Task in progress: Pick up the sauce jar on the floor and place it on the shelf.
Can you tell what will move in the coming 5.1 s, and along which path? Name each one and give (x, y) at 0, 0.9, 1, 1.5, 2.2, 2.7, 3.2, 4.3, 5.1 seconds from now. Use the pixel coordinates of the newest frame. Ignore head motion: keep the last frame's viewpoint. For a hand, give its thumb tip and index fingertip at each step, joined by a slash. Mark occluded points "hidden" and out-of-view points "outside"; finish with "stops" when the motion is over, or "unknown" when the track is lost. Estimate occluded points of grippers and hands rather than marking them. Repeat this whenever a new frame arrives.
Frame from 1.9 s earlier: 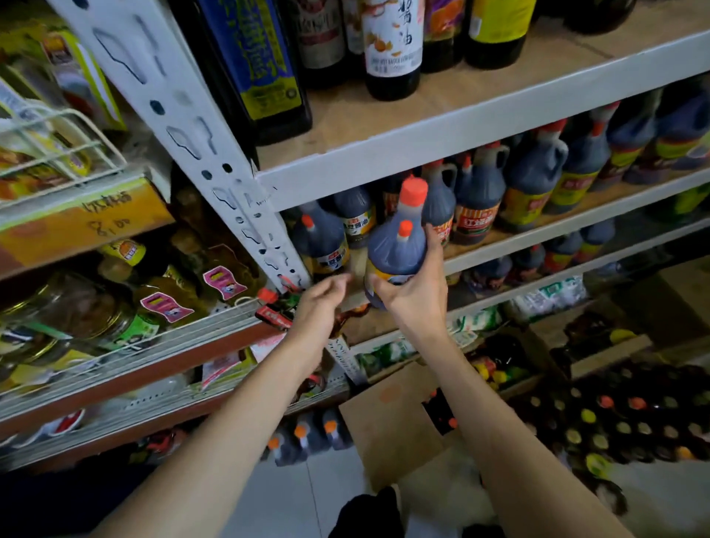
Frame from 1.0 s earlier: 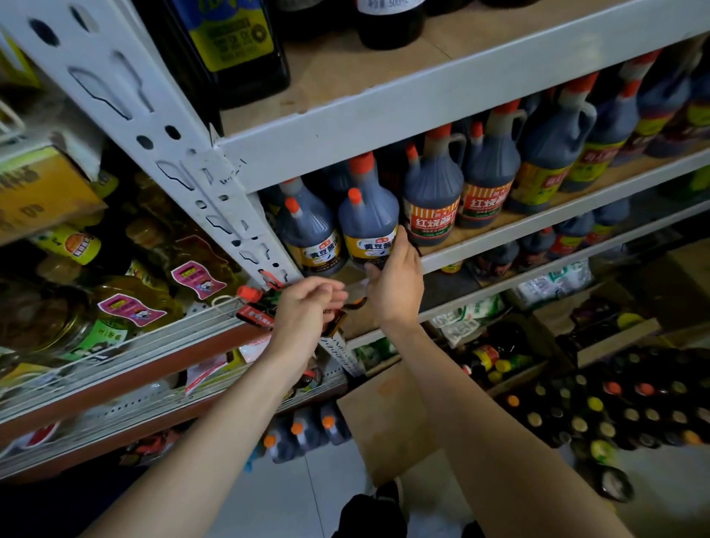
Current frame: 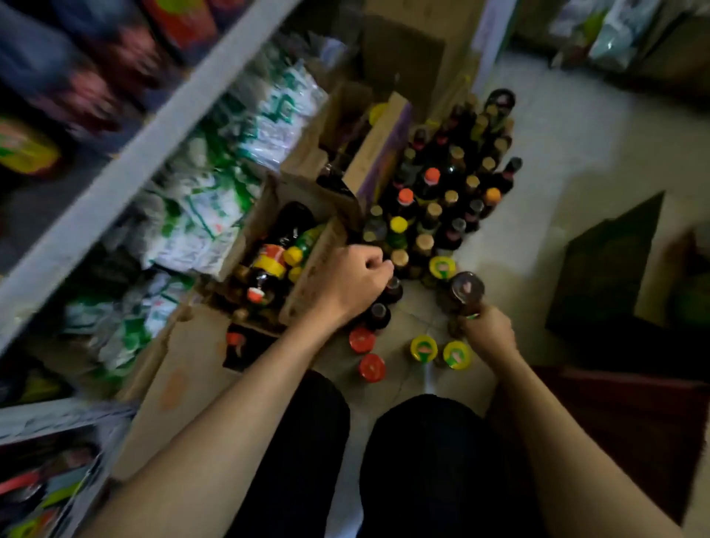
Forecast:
yellow-lidded soybean paste jar: (423, 351) (410, 350) (414, 343) (402, 303) (322, 276) (240, 265) (36, 306) outside outside
yellow-lidded soybean paste jar: (456, 356) (456, 356) (456, 356) (448, 356) (437, 355) (357, 307) (144, 311) outside outside
left hand: (391, 259)/(365, 278) (398, 256)/(407, 267) (395, 255)/(404, 263) (414, 290)/(430, 280) (325, 264)/(340, 262) (239, 257)/(247, 239) (17, 305)/(25, 280) outside outside
right hand: (463, 320)/(462, 316) (412, 346)/(416, 333) (420, 341)/(420, 320) (399, 251)/(415, 263) (428, 352)/(452, 345) (364, 303)/(351, 269) (153, 276)/(137, 241) outside outside

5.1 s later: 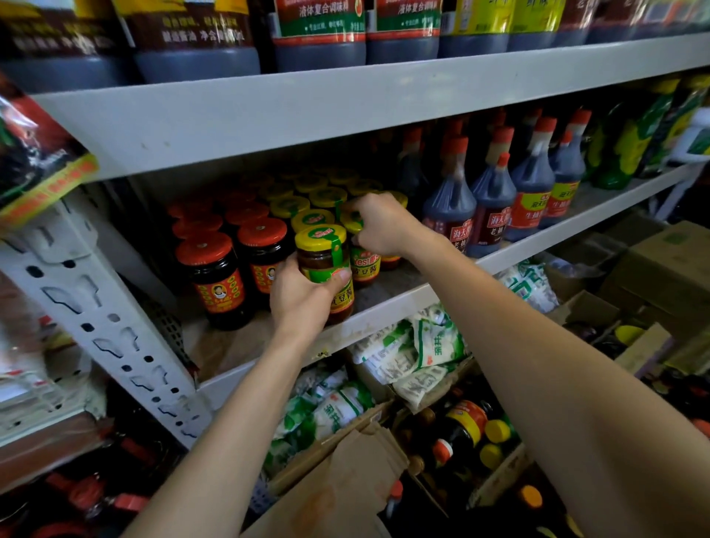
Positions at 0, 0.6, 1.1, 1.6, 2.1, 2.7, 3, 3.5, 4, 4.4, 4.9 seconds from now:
yellow-lidded soybean paste jar: (325, 272) (322, 275) (332, 273) (395, 250) (424, 242) (431, 245) stops
left hand: (347, 270)/(322, 255) (349, 280)/(321, 260) (346, 293)/(312, 260) (403, 269)/(372, 247) (429, 259)/(393, 243) (365, 223)/(353, 211) (385, 233)/(372, 210) outside outside outside outside
right hand: (361, 236)/(350, 220) (370, 266)/(380, 256) (395, 274)/(393, 261) (449, 303)/(440, 286) (483, 324)/(472, 313) (449, 306)/(440, 290) (508, 342)/(493, 330) outside outside outside outside

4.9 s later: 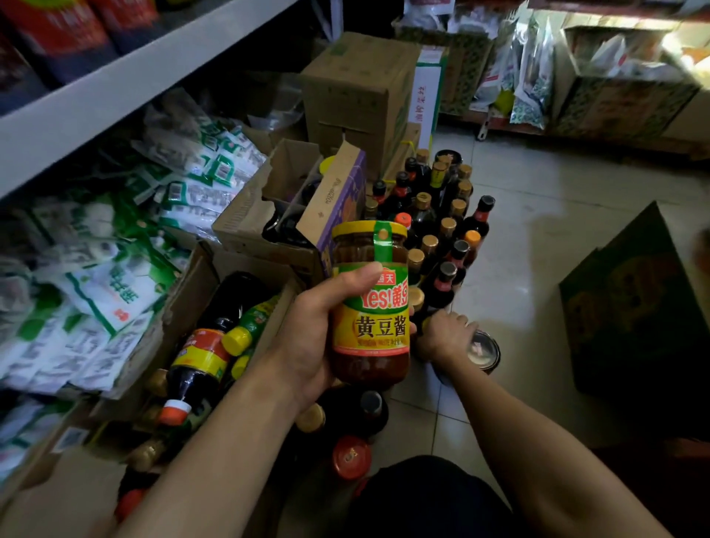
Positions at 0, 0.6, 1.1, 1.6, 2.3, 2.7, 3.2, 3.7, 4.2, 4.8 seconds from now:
yellow-lidded soybean paste jar: (371, 304) (319, 267) outside outside outside outside outside outside stops
yellow-lidded soybean paste jar: (434, 319) (432, 284) (48, 220) outside outside outside outside outside stops
left hand: (376, 276)/(402, 281) (326, 239)/(329, 228) outside unknown
right hand: (418, 336)/(439, 327) (436, 245)/(457, 229) outside/(36, 132) unknown

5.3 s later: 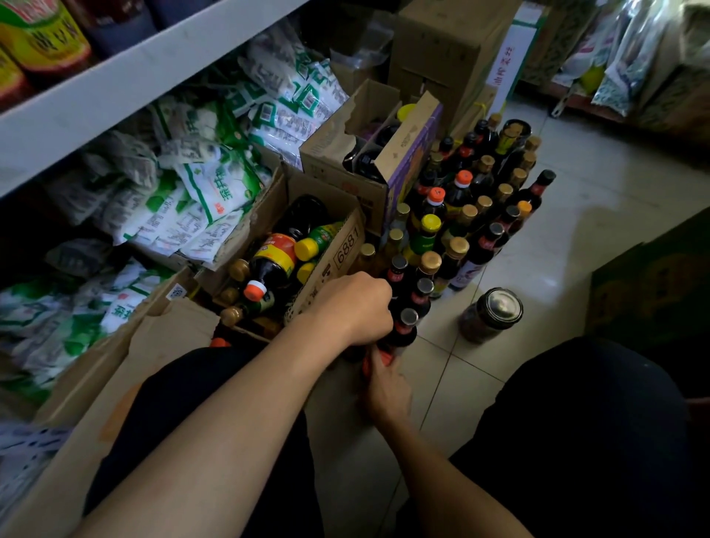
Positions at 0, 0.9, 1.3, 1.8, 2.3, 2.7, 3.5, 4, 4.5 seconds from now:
red-lidded chili sauce jar: (377, 362) (375, 369) (399, 338) (388, 255) (366, 244) (162, 181) outside outside outside
red-lidded chili sauce jar: (380, 408) (380, 408) (380, 408) (380, 408) (358, 407) (328, 251) hidden outside outside
left hand: (384, 305)/(375, 315) (371, 329)/(372, 336) (389, 372)/(423, 311) (423, 229)/(439, 240) (387, 188)/(428, 224) (123, 124)/(242, 147) unknown
right hand: (372, 377)/(375, 344) (366, 383)/(372, 362) (384, 340)/(418, 300) (368, 386)/(386, 377) (359, 388)/(369, 366) (308, 188)/(353, 205) outside outside outside

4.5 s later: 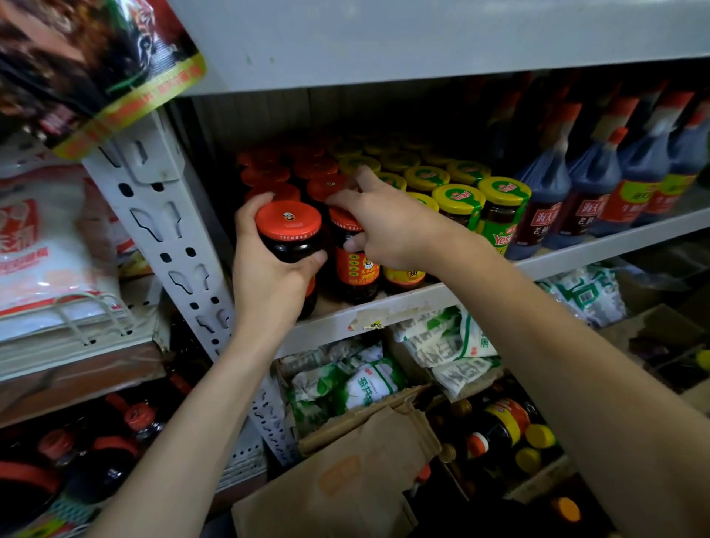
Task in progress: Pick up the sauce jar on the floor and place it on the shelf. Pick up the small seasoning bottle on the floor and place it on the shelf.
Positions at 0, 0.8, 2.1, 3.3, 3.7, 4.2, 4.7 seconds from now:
red-lidded chili sauce jar: (291, 253) (304, 260) hidden hidden hidden hidden hidden
left hand: (323, 254)/(272, 195) (321, 250)/(267, 187) (663, 411)/(670, 410) outside outside outside outside
right hand: (342, 244)/(323, 194) (283, 229)/(272, 186) (641, 423)/(629, 422) outside outside outside outside

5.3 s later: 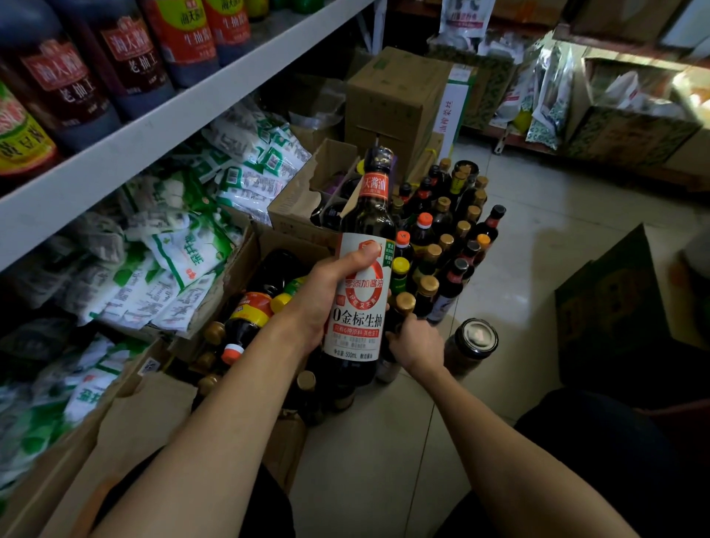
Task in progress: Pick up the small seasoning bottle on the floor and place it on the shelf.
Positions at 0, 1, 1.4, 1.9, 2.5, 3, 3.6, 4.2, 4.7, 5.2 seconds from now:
soy sauce bottle with red ring label: (358, 280) (348, 269) (344, 266) (350, 256) (361, 210) hidden hidden hidden hidden hidden
soy sauce bottle with food picture label: (390, 357) (390, 353) (402, 363) (421, 310) (480, 245) hidden hidden hidden hidden hidden
left hand: (377, 253)/(387, 275) (367, 246)/(376, 267) (366, 245)/(372, 264) (367, 233)/(377, 251) (367, 178)/(394, 199) unknown
right hand: (389, 330)/(406, 326) (380, 335)/(394, 330) (397, 312)/(397, 329) (415, 240)/(419, 234) (464, 162)/(463, 154) unknown

